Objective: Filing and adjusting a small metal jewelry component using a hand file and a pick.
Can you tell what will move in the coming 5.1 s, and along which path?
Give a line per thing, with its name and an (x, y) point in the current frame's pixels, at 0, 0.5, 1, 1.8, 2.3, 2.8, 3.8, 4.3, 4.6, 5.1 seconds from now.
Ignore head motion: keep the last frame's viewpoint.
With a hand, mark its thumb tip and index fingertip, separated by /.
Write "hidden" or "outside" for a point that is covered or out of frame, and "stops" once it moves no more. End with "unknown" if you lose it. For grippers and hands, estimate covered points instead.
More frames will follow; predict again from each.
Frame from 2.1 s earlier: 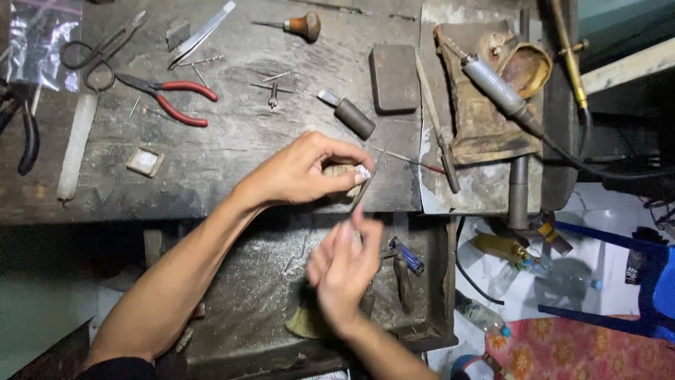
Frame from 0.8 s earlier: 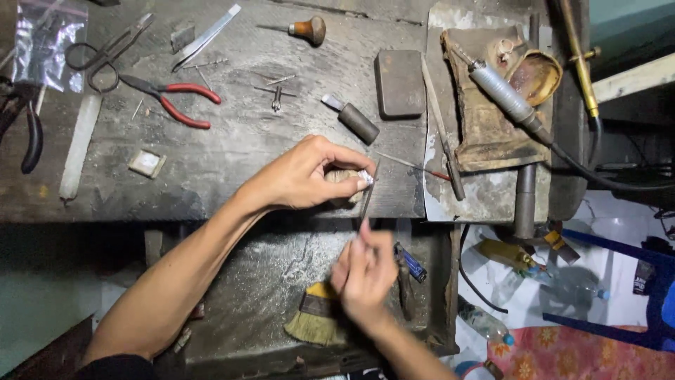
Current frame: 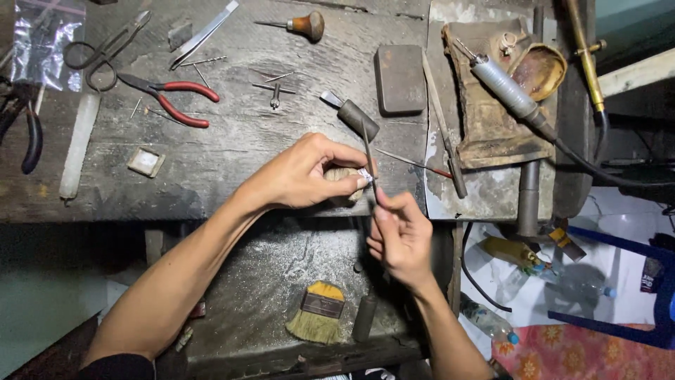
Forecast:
thin metal hand file: (372, 176) (383, 201) (371, 180) (368, 217) (374, 170) (363, 213) (370, 181) (343, 222) (346, 216) (372, 182)
right hand: (381, 209)/(375, 206) (394, 225)/(386, 221) (372, 216)/(370, 218) (363, 251)/(364, 255) (372, 202)/(368, 199) (358, 246)/(352, 242) (359, 210)/(354, 209) (325, 244)/(328, 244) (326, 237)/(328, 237) (357, 217)/(359, 207)

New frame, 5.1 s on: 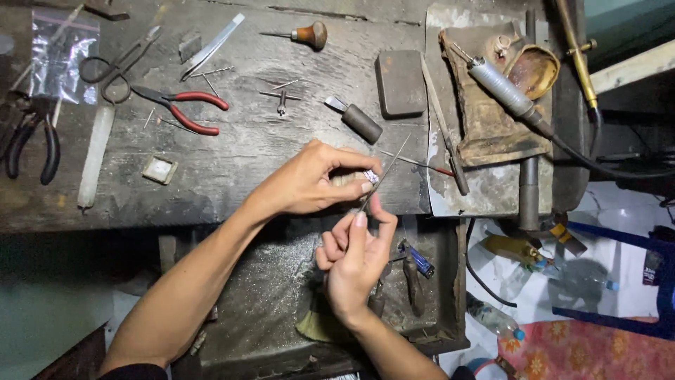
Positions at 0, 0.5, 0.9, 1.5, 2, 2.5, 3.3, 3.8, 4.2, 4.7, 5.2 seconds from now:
thin metal hand file: (379, 183) (359, 201) (376, 183) (375, 186) (378, 180) (363, 214) (379, 178) (381, 191) (378, 176) (390, 206) (376, 169)
right hand: (364, 217)/(366, 207) (340, 228)/(344, 216) (360, 205)/(364, 198) (350, 217)/(352, 210) (363, 213)/(365, 205) (356, 239)/(353, 232) (375, 220)/(369, 213) (384, 223)/(378, 219) (392, 207)/(385, 203) (404, 232)/(394, 228) (385, 205)/(380, 199)

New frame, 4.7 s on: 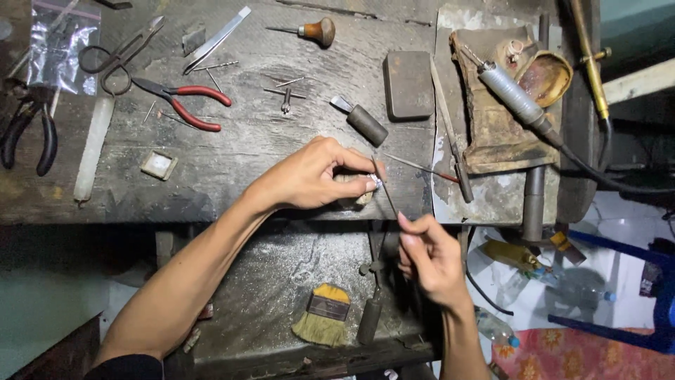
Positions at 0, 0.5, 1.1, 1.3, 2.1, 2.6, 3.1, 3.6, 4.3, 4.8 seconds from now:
thin metal hand file: (394, 210) (383, 172) (385, 194) (384, 200) (379, 217) (386, 176) (372, 216) (384, 186) (362, 211) (345, 217)
right hand: (407, 237)/(398, 233) (390, 209)/(385, 203) (389, 227)/(383, 224) (390, 230)/(383, 227) (370, 250)/(370, 246) (375, 209)/(376, 210) (356, 247)/(360, 249) (372, 220)/(368, 213) (339, 236)/(343, 230) (322, 235)/(331, 225)

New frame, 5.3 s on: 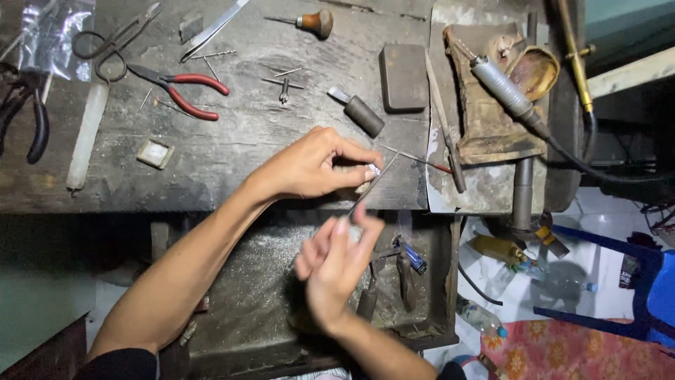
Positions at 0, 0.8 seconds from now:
thin metal hand file: (362, 197) (382, 163)
right hand: (345, 224)/(349, 213) (378, 196)/(378, 189)

